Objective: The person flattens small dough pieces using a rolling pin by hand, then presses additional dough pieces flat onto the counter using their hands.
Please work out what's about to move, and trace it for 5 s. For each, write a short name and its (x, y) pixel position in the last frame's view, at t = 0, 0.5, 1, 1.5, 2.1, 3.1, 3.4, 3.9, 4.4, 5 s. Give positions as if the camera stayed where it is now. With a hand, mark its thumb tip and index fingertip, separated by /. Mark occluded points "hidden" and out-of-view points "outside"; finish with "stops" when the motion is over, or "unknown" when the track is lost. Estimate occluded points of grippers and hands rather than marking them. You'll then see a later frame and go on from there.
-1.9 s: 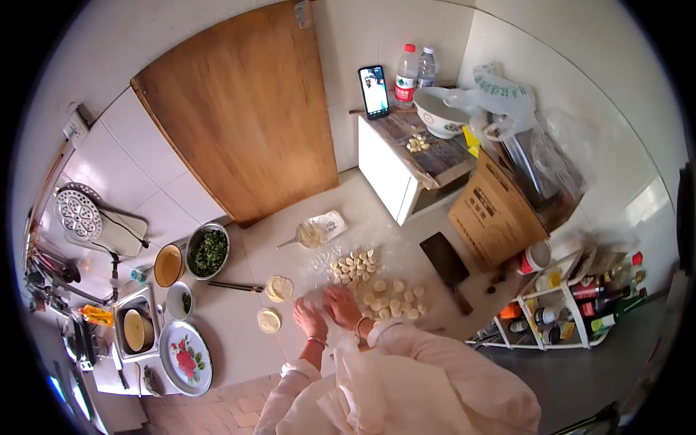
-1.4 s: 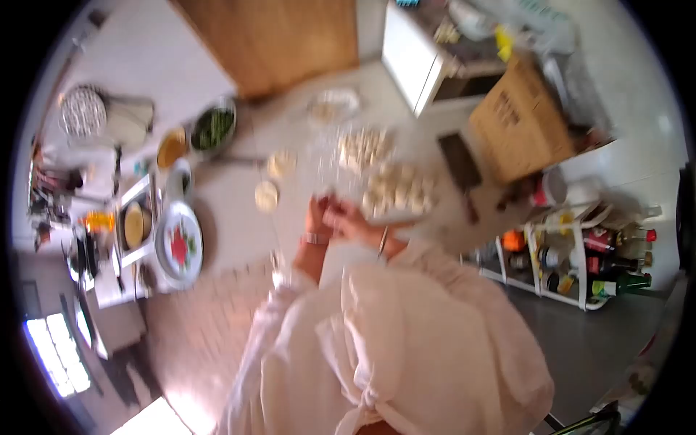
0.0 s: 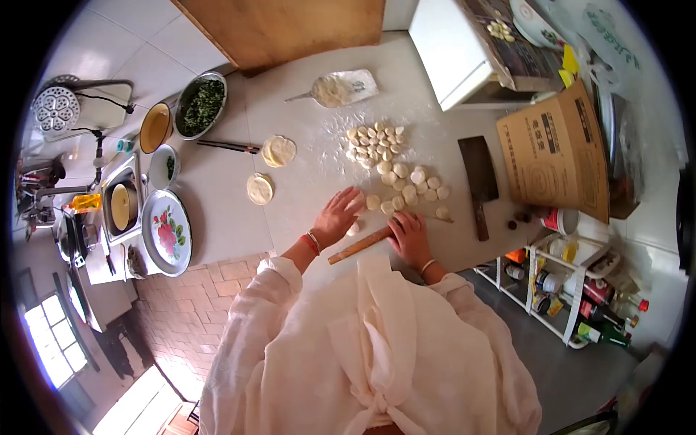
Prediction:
wooden rolling pin: (368, 241) (374, 229) (380, 239) (387, 259) (408, 263) (389, 269) (379, 265) (376, 256) (373, 256) (373, 262)
small dough piece: (353, 228) (352, 222) (352, 222) (352, 222) (388, 230) (376, 241) (373, 245) (369, 235) stops
left hand: (354, 216)/(363, 202) (335, 93)/(340, 88) (340, 111)/(341, 111) (362, 210)/(361, 206) (382, 222)/(379, 221) (371, 240)/(370, 235) (374, 242)/(374, 235) (371, 239)/(371, 231) (371, 231)/(367, 226) (370, 236)/(366, 229)
right hand: (391, 238)/(391, 221) (398, 238)/(399, 224) (399, 238)/(400, 225) (390, 256)/(386, 243) (400, 260)/(399, 246) (389, 257)/(393, 250) (382, 247)/(390, 228) (380, 226)/(394, 204) (380, 222)/(395, 201) (378, 233)/(392, 213)

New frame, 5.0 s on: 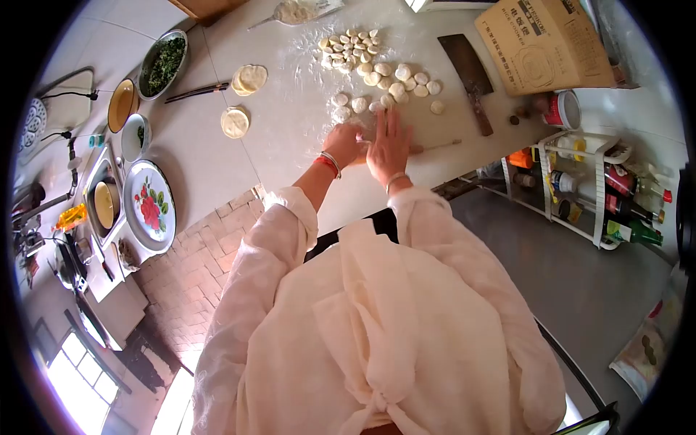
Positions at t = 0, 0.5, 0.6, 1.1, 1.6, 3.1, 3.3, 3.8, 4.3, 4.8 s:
wooden rolling pin: (372, 157) (371, 153) (372, 167) (371, 164) (370, 158) (361, 149) (370, 171) (369, 170) (367, 163) (364, 157)
small dough piece: (362, 138) (360, 140) (361, 151) (361, 149) hidden hidden (355, 153) (359, 153) (361, 148) (356, 153)
left hand: (364, 141)/(357, 136) (357, 141)/(352, 136) (357, 144)/(352, 140) (356, 145)/(349, 140) (360, 144)/(357, 137) (357, 142)/(356, 138) (348, 141)/(343, 140) stops
right hand: (371, 135)/(382, 110) (367, 135)/(377, 108) (375, 157)/(381, 131) (372, 153)/(379, 125) (365, 132)/(375, 109) (361, 122)/(371, 99) (371, 164)/(381, 140) (369, 165)/(381, 141) (365, 155)/(378, 130) (360, 151)/(373, 125)

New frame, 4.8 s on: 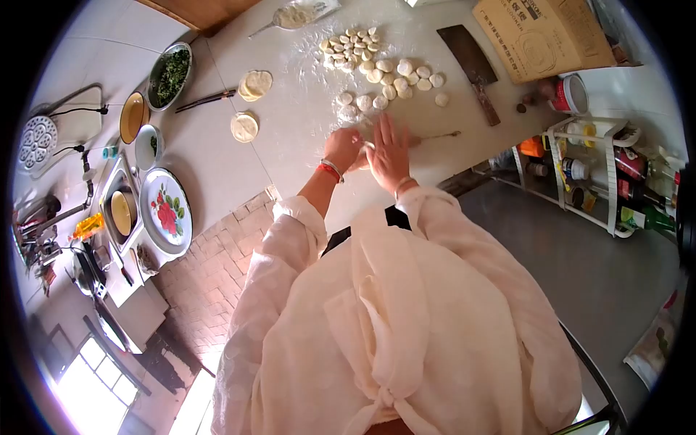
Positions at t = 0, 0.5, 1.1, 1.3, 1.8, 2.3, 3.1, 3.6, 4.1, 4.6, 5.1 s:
wooden rolling pin: (371, 153) (372, 157) (367, 153) (372, 178) (367, 167) (362, 156) (366, 166) (370, 161) (373, 157) (371, 167) (373, 168)
small dough piece: (364, 150) (368, 149) (361, 163) (357, 152) (358, 152) (352, 146) (246, 124) stops
small dough piece: (347, 112) (347, 112) (347, 112) (347, 112) (347, 112) (347, 112) (347, 112) (344, 114) (364, 144) (368, 151) (366, 153)
left hand: (358, 142)/(356, 138) (366, 146)/(361, 139) (360, 147)/(356, 143) (347, 145)/(345, 141) (352, 146)/(348, 142) (357, 151)/(348, 142) (256, 126)/(247, 124) (345, 115)/(336, 115) (369, 145)/(362, 142) (365, 148)/(356, 149) (360, 150)/(356, 148)
right hand: (368, 148)/(378, 121) (367, 158)/(378, 129) (363, 147)/(372, 119) (378, 187)/(388, 155) (365, 159)/(372, 132) (356, 146)/(362, 120) (380, 171)/(378, 145) (377, 166)/(381, 137) (372, 143)/(377, 117) (377, 152)/(382, 126) (379, 155)/(387, 130)

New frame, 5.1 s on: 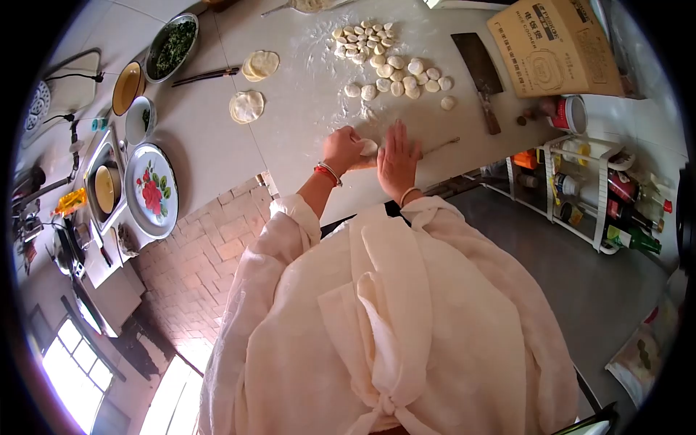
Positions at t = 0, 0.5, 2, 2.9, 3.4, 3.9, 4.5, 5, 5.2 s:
wooden rolling pin: (373, 163) (372, 166) (369, 149) (368, 159) (367, 171) (367, 177) (368, 171) stops
left hand: (362, 143)/(357, 141) (363, 142)/(357, 139) (366, 141)/(363, 136) (361, 148)/(355, 144) (355, 151)/(350, 149) (354, 145)/(350, 143) (354, 140)/(351, 136) (349, 142)/(354, 133) (345, 140)/(346, 134)
right hand: (381, 150)/(391, 126) (379, 158)/(390, 133) (365, 129)/(383, 103) (372, 142)/(384, 118) (374, 165)/(388, 142) (370, 174)/(387, 150) (370, 167)/(382, 142) (380, 162)/(387, 137) (381, 161)/(386, 136)

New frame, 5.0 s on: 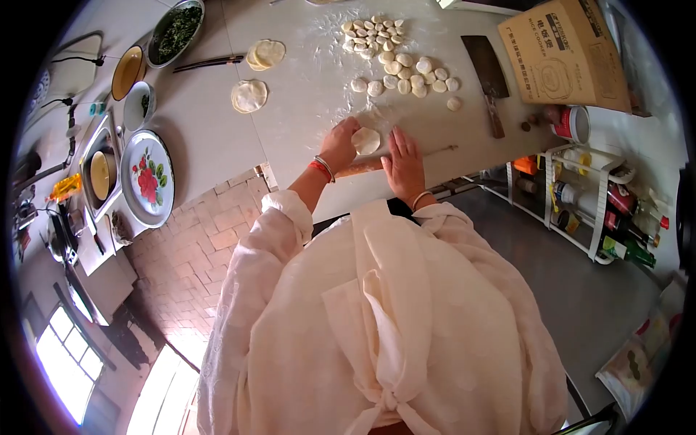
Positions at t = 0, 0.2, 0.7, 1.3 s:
wooden rolling pin: (375, 164) (374, 167) (371, 158) (355, 146)
right hand: (383, 159)/(391, 135) (384, 159)/(391, 134) (376, 143)/(386, 116) (365, 110)/(367, 84)

